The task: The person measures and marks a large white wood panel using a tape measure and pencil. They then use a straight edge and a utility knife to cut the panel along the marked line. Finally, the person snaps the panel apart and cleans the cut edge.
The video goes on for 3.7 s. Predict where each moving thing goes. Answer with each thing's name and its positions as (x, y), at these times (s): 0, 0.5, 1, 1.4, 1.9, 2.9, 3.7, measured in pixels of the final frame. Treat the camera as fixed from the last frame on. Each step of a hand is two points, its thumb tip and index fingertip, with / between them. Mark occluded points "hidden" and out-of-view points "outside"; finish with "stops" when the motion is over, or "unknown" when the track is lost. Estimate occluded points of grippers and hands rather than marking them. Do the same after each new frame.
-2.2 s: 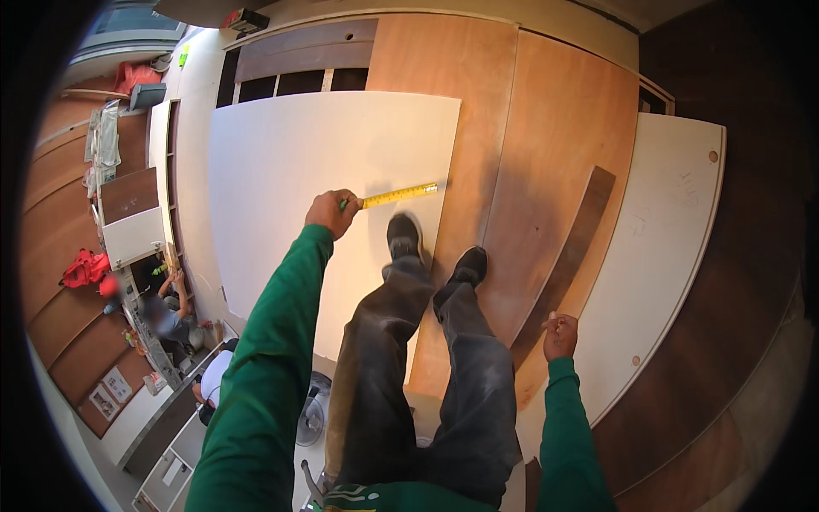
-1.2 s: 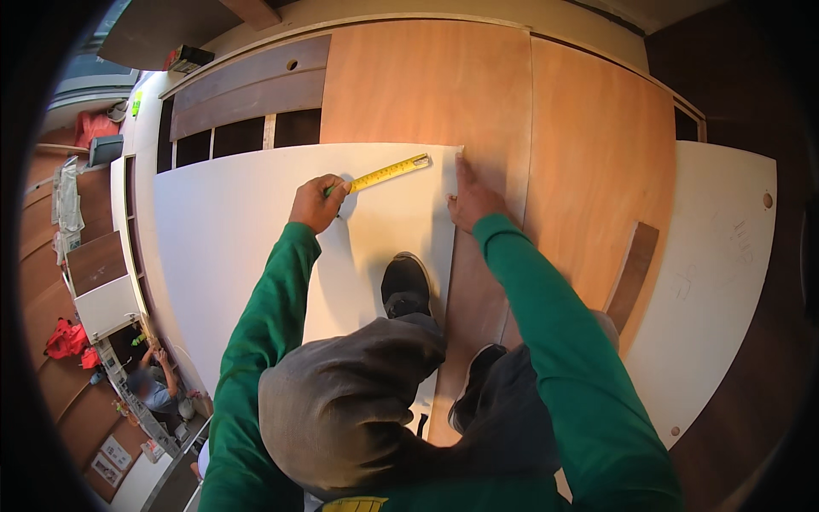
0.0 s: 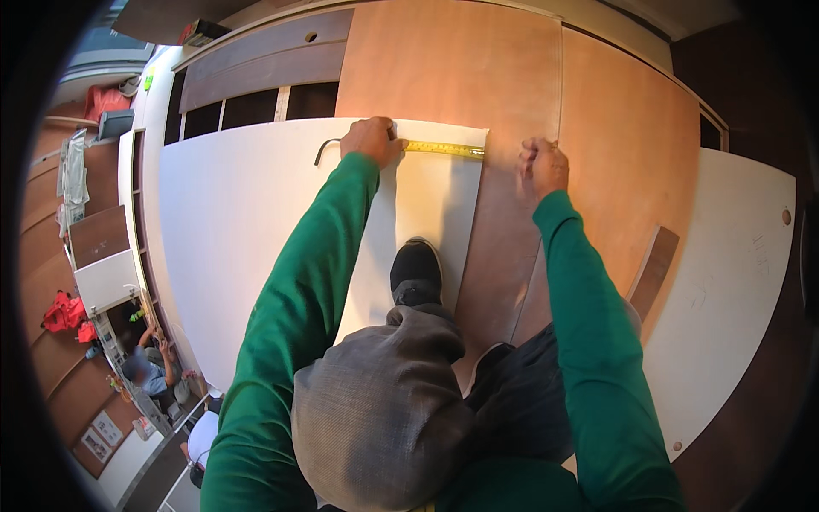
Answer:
green tape measure with yellow blade: (388, 138) (401, 141) (412, 141) stops
yellow pencil: (543, 145) (497, 131) (488, 141) (486, 143) (485, 144) (484, 147) (513, 140)
left hand: (403, 145)/(388, 143) (407, 140)/(391, 130) (408, 142)/(396, 128) stops
right hand: (535, 137)/(523, 147) (486, 124)/(483, 127) (475, 143)/(476, 140) (474, 145)/(474, 142) (473, 147)/(473, 143) (470, 148)/(473, 146) (500, 138)/(501, 136)

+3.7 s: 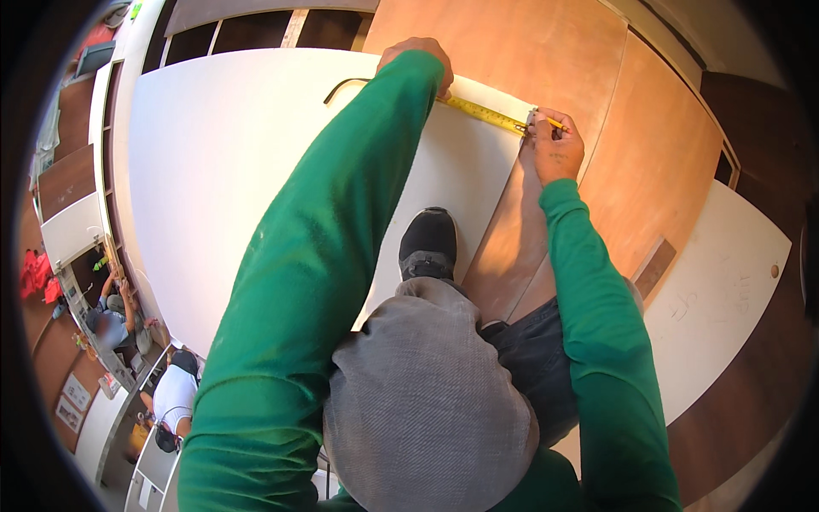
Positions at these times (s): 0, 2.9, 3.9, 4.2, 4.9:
green tape measure with yellow blade: (443, 93) (282, 454) (365, 490) (462, 468) (479, 480)
long dark brown wooden straight edge: (653, 271) (653, 271) (653, 271) (653, 271) (509, 290)
left hand: (435, 91)/(426, 83) (293, 454)/(292, 450) (350, 464)/(364, 460) (416, 443)/(407, 427) (478, 403)/(461, 388)

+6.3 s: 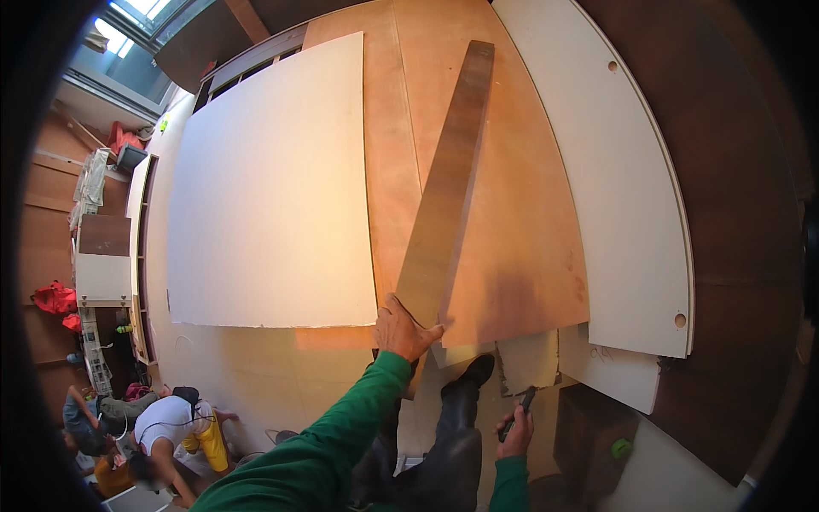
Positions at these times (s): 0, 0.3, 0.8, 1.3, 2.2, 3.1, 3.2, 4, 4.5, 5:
long dark brown wooden straight edge: (448, 198) (434, 204) (410, 247) (443, 258) (353, 183) (332, 186) (332, 187) (337, 220) (340, 218) (333, 169)
black utility knife: (517, 412) (456, 379) (449, 449) (492, 403) (403, 355) (414, 363) (413, 361) (406, 354) (405, 358) (416, 348)
left hand: (440, 329)/(394, 299) (433, 314)/(413, 306) (347, 214)/(398, 222) (409, 246)/(449, 265) (369, 249)/(366, 265) (346, 236)/(340, 259) (345, 236)/(339, 255) (366, 267)/(328, 258) (371, 269)/(327, 252) (375, 271)/(336, 260)
right hand: (521, 408)/(516, 403) (463, 379)/(463, 371) (512, 408)/(511, 354) (517, 381)/(506, 337) (392, 351)/(407, 358) (419, 373)/(421, 373) (419, 372)/(420, 372) (412, 371)/(415, 364) (407, 378)/(406, 374) (429, 367)/(423, 379)

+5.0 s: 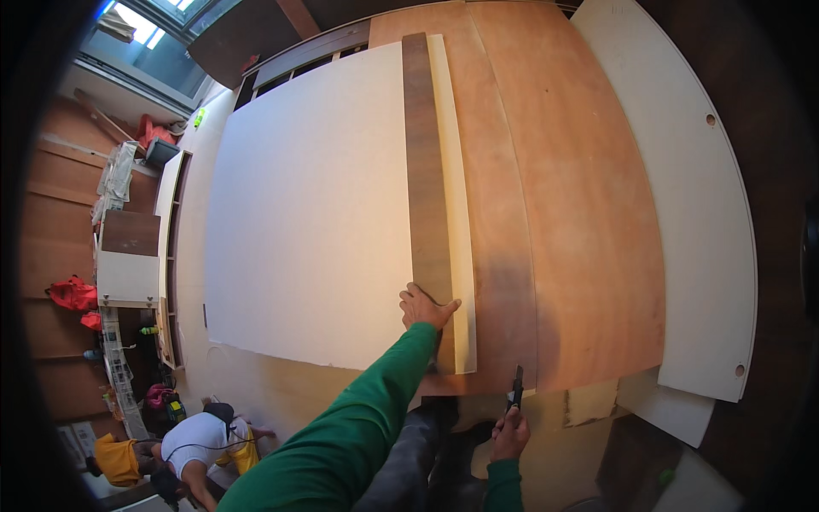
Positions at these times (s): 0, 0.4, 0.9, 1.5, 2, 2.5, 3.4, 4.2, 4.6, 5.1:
long dark brown wooden straight edge: (426, 192) (425, 228) (423, 249) (425, 185) (427, 175) (428, 174) (424, 174) (422, 238) (424, 249) (426, 249)
black utility knife: (514, 394) (533, 355) (552, 307) stops
left hand: (459, 305)/(413, 289) (439, 286)/(399, 271) (418, 305)/(402, 272) (451, 231)/(410, 221) (449, 203)/(416, 193) (448, 204)/(415, 192) (446, 200)/(418, 199) (448, 196)/(410, 184) (450, 193)/(407, 182) (445, 191)/(409, 176)
right hand: (515, 407)/(506, 418) (546, 360)/(529, 366) (474, 359)/(505, 349) (418, 374)/(470, 360) unknown

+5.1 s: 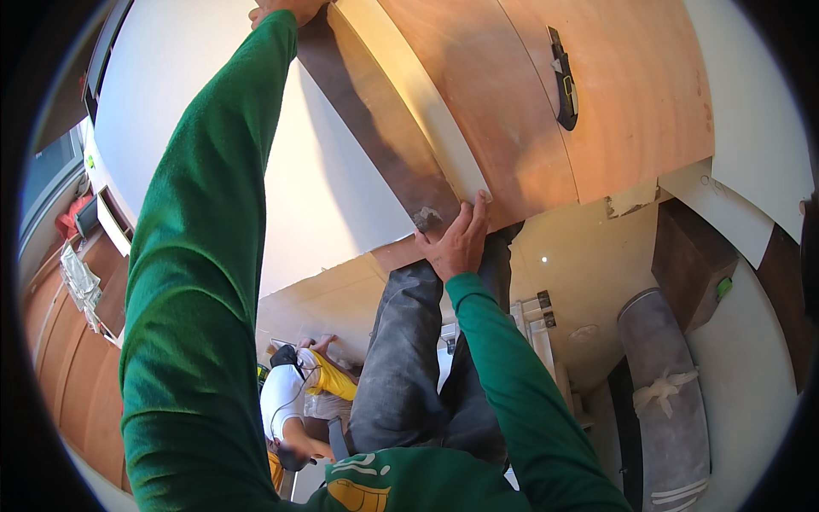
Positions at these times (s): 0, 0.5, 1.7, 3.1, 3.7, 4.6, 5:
long dark brown wooden straight edge: (346, 70) (341, 70) (342, 73) (342, 80) outside (332, 50) (331, 54)
left hand: outside/(280, 9) outside/(286, 8) outside/(281, 8) outside/(285, 5) (350, 7)/(317, 20) (347, 4)/(311, 19) (345, 3)/(306, 19)

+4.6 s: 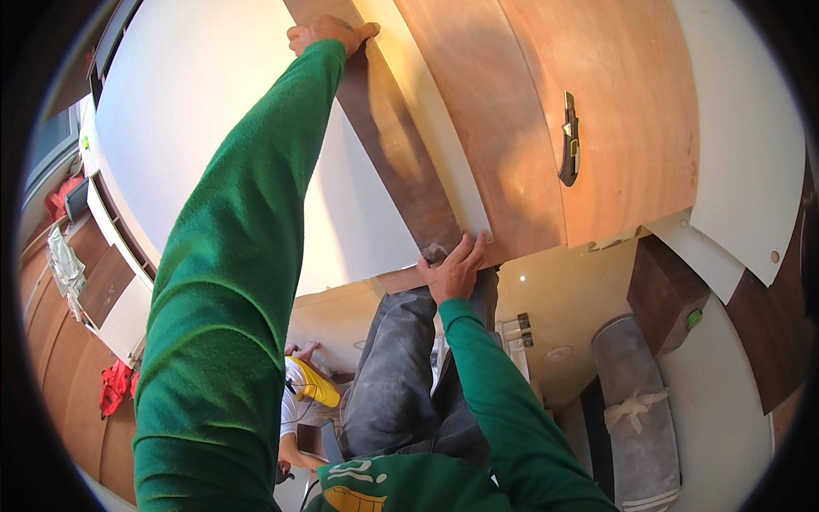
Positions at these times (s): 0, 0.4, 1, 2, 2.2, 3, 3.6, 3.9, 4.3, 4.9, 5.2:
long dark brown wooden straight edge: (358, 77) (357, 81) (352, 54) (333, 10) (332, 10) (332, 8) (331, 7) (331, 8) (344, 24) (345, 18) (340, 19)
left hand: (378, 30)/(338, 38) (377, 29)/(334, 37) (382, 34)/(336, 40) (380, 23)/(329, 44) (377, 22)/(327, 43) (376, 20)/(332, 42) (378, 22)/(331, 41) (383, 20)/(331, 40) (375, 90)/(319, 28) (386, 111)/(341, 41) (383, 105)/(337, 41)
right hand: (426, 256)/(470, 232) (425, 257)/(469, 233) (425, 260)/(471, 233) (457, 226)/(499, 218) stops

